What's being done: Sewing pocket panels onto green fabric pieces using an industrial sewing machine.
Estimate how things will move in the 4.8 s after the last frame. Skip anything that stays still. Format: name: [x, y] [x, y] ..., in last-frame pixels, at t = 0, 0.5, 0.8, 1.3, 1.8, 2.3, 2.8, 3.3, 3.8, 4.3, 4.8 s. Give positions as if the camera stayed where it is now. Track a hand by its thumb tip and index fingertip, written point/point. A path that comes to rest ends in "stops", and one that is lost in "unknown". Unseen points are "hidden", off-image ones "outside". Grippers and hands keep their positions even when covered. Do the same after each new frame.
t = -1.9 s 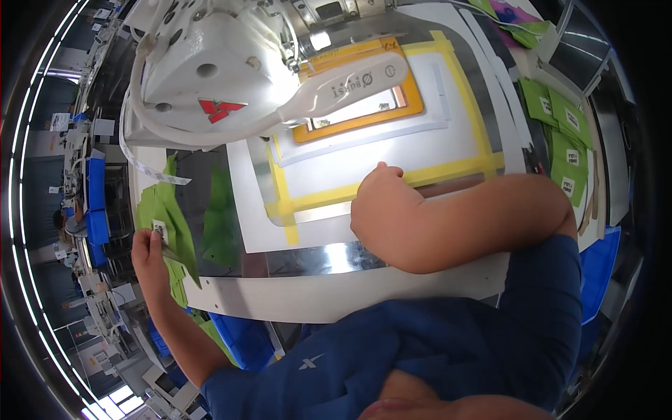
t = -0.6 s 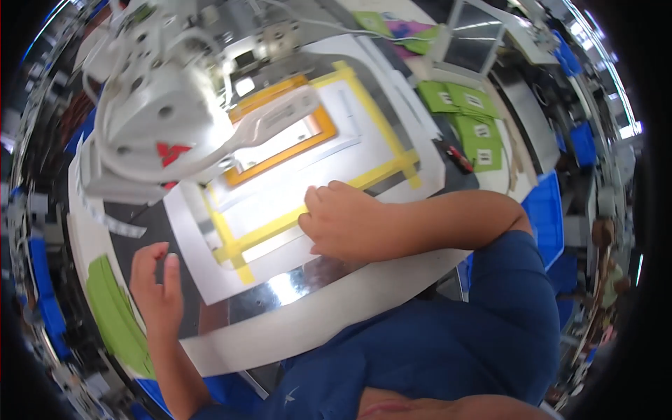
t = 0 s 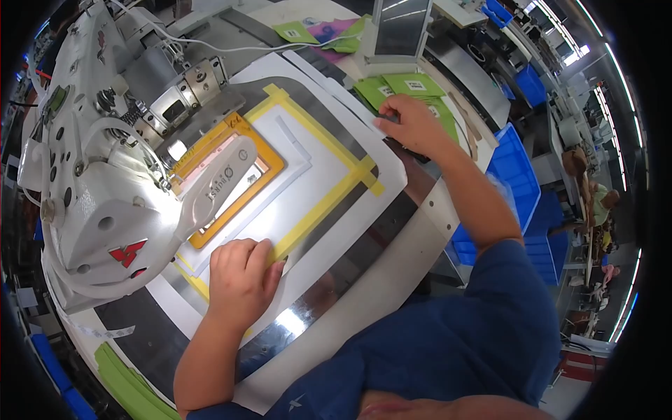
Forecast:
thin white strip: [341, 92] [357, 104] [309, 108] [260, 231] hidden hidden hidden hidden hidden hidden hidden
left hand: [277, 265]/[267, 244] [279, 267]/[271, 248] [290, 279]/[283, 247] [311, 298]/[252, 237] [307, 293]/[280, 244] [317, 303]/[276, 247] [295, 286]/[247, 245] [301, 283]/[272, 226] [307, 277]/[273, 215] [305, 278]/[266, 221] [304, 276]/[269, 216]
right hand: [381, 120]/[386, 113] [376, 117]/[382, 116] [325, 153]/[331, 148] [286, 236]/[287, 222] [291, 204]/[296, 200] [287, 208]/[284, 203] [284, 201]/[287, 198] [283, 194]/[287, 189] [267, 178]/[278, 167] [270, 170]/[280, 163] [271, 167]/[273, 162]

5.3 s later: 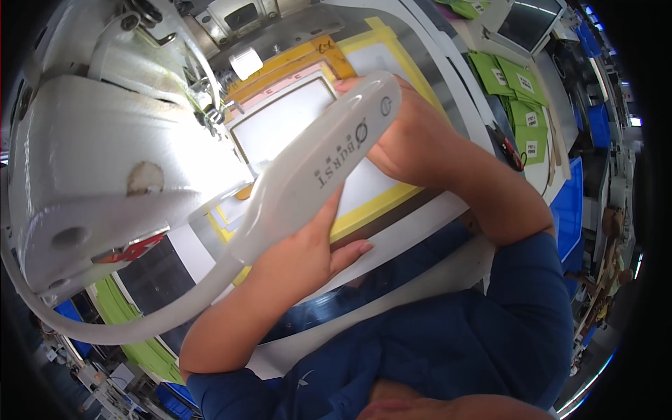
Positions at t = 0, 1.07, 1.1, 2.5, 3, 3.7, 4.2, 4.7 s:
plain green fabric panel: [128, 319] [128, 319] [128, 319] [172, 261] [174, 270] [198, 233] [277, 145] [298, 118]
left hand: [363, 248]/[340, 173] [181, 287]/[158, 272] [168, 289]/[149, 278] [254, 303]/[207, 274] [263, 318]/[213, 287] [243, 302]/[198, 276] [280, 254]/[234, 213] [298, 265]/[255, 213]
right hand: [360, 132]/[346, 123] [313, 163]/[292, 155] [311, 162]/[292, 155] [301, 260]/[284, 243] [272, 254]/[253, 238] [318, 233]/[306, 216] [405, 163]/[397, 150] [418, 151]/[417, 142]

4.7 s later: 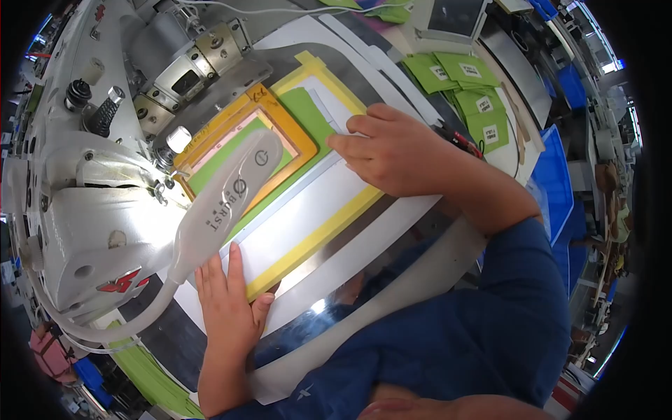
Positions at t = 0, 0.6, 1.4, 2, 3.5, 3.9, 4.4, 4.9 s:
plain green fabric panel: [250, 160] [240, 162] [241, 165] [265, 166] stops
green pocket piece with white label: [468, 69] [468, 69] [468, 69] [468, 69] [467, 71] [439, 61] [248, 183] hidden
right hand: [362, 166]/[360, 158] [357, 193]/[357, 180] [361, 194]/[365, 185] [372, 196]/[377, 182] [468, 72]/[469, 67] [445, 62]/[453, 58] [239, 169]/[220, 164] [235, 162]/[234, 161]

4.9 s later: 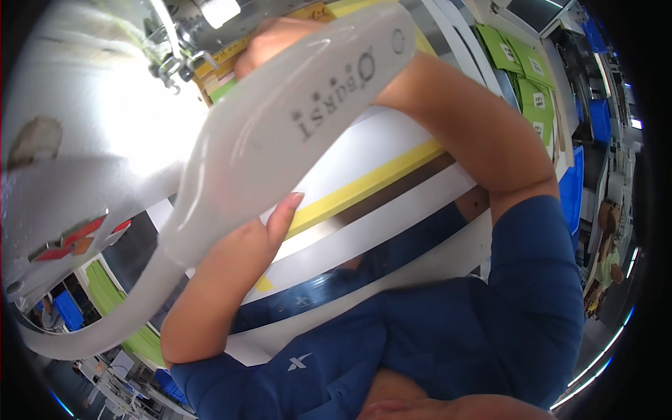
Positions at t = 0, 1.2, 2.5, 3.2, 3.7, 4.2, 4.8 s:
left hand: [295, 199]/[250, 143] [261, 194]/[228, 149] [358, 209]/[318, 137] [357, 201]/[318, 133] [367, 206]/[318, 130] [360, 208]/[316, 127] [377, 244]/[342, 161]
right hand: [268, 81]/[265, 79] [238, 97]/[232, 96] [258, 98]/[241, 83] [276, 109]/[244, 89] [271, 95]/[241, 84] [270, 79]/[241, 81] [270, 110]/[250, 98]

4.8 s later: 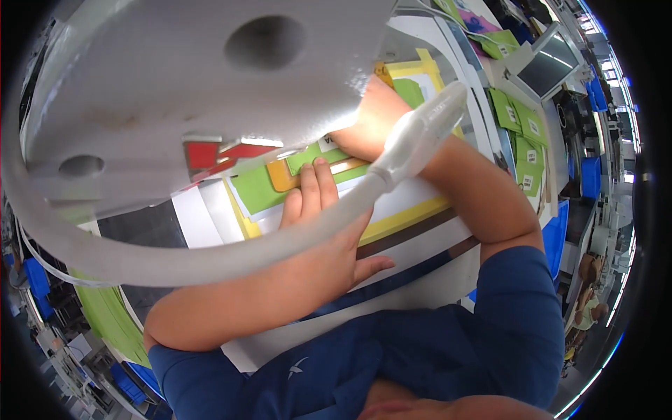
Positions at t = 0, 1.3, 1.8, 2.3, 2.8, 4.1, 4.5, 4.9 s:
green pocket piece with white label: [323, 147] [345, 156] [339, 155] [350, 156] [362, 156] [359, 160] [355, 155] [352, 154]
left hand: [385, 262]/[367, 185] [360, 248]/[357, 176] [355, 254]/[349, 177] [365, 249]/[343, 178] [353, 210]/[352, 153] [366, 195]/[359, 134] [369, 187]/[364, 123] [360, 188]/[352, 125]
right hand: [313, 129]/[297, 115] [392, 146]/[387, 124] [378, 147]/[374, 125] [386, 149]/[390, 146] [388, 130]/[390, 125] [368, 124]/[379, 122] [378, 113]/[387, 113] [379, 115]/[387, 114]

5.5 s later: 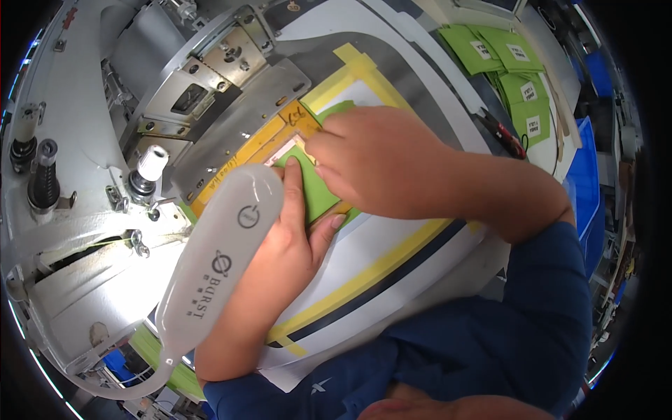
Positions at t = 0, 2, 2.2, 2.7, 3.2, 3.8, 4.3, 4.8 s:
green pocket piece with white label: [302, 191] [283, 202] [281, 203] [280, 200] [269, 216] [256, 230] [246, 240] [238, 243]
left hand: [330, 217]/[295, 161] [305, 254]/[278, 217] [287, 258]/[277, 219] [308, 266]/[268, 215] [295, 268]/[257, 218] [264, 240]/[244, 213] [261, 246]/[241, 220] [252, 249]/[233, 219]
right hand: [331, 170]/[335, 162] [349, 182]/[344, 178] [347, 186]/[341, 180] [341, 189]/[333, 179] [322, 203]/[318, 198] [299, 219]/[298, 211] [330, 267]/[315, 256] [321, 280]/[298, 266]

